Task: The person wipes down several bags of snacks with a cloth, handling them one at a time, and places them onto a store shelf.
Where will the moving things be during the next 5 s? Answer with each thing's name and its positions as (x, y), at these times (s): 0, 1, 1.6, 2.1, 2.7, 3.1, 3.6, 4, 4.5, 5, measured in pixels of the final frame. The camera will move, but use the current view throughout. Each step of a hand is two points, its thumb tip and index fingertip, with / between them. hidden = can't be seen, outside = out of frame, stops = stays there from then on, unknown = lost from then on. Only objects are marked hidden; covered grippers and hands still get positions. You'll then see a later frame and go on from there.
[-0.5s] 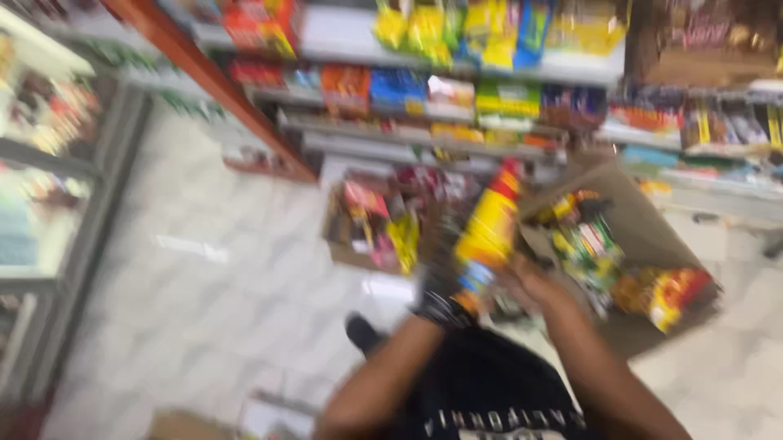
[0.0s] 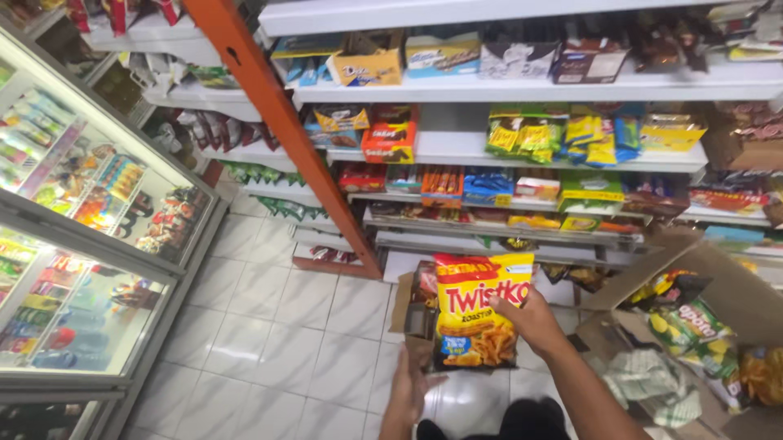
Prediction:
yellow Twistko snack bag: (481, 309) (443, 219) outside outside outside outside outside outside outside outside
left hand: (411, 343)/(434, 336) (442, 258)/(428, 233) (396, 14)/outside outside outside outside outside outside outside (478, 43)/outside
right hand: (493, 298)/(491, 286) (472, 253)/(477, 220) outside outside outside outside outside outside outside (500, 253)/(501, 249)

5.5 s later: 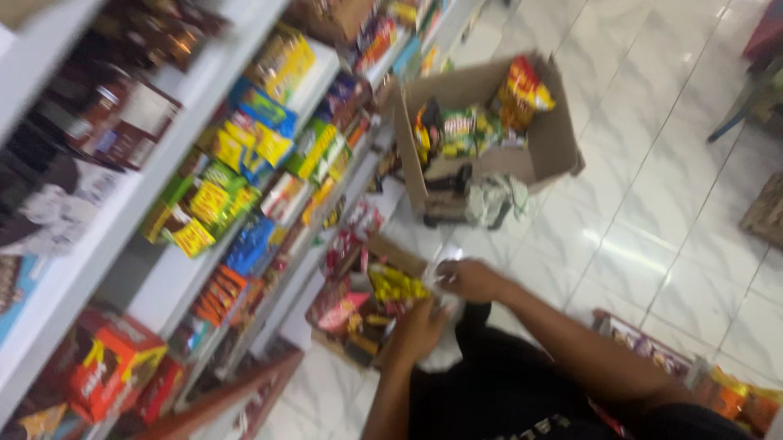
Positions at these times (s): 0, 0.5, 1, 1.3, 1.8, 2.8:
pale checked cloth: (495, 199) (495, 199) (495, 199) (513, 177) (568, 159) (496, 178)
black snack bag with red and yellow top: (427, 130) (427, 130) (427, 130) (427, 130) (446, 136) (445, 194)
left hand: (446, 315)/(439, 299) (538, 247)/(526, 235) (486, 185)/(478, 187) (468, 152)/(447, 151) (450, 159)/(433, 159) (457, 220)/(459, 220)
right hand: (442, 289)/(438, 276) (542, 242)/(540, 239) (516, 214)/(514, 205) (539, 191)/(546, 188) (609, 148)/(608, 155) (486, 190)/(463, 164)

